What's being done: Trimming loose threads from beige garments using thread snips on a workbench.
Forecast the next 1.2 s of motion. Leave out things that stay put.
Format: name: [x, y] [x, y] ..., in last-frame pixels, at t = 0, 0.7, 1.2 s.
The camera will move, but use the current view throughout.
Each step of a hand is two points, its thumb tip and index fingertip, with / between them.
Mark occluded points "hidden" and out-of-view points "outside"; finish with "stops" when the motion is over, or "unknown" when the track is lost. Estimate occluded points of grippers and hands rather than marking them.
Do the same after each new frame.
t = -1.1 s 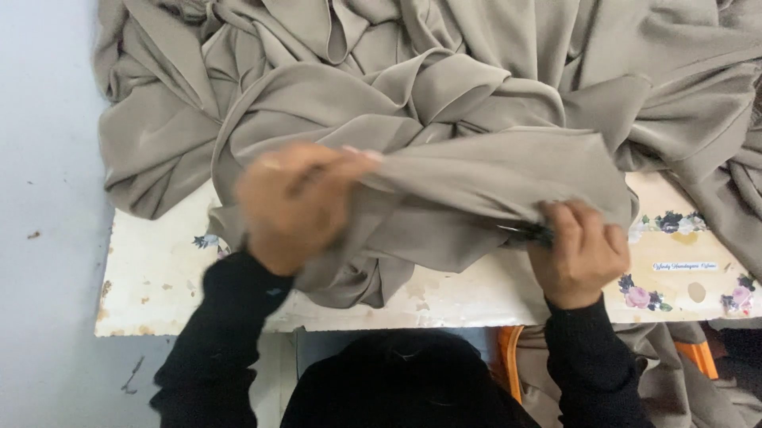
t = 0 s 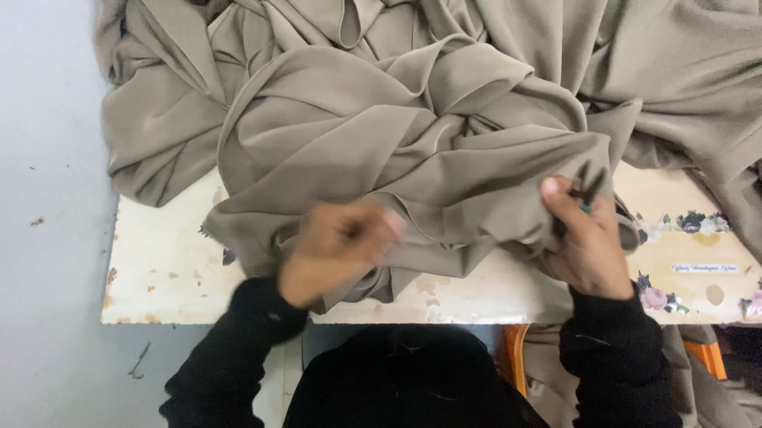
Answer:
beige garment: [411, 178] [364, 181] [425, 183]
black thread snips: [581, 200] [581, 230] [690, 103]
left hand: [389, 223]/[394, 229] [170, 202]/[191, 189] [243, 93]/[255, 78]
right hand: [541, 184]/[548, 172] [573, 231]/[591, 199] [655, 109]/[679, 77]

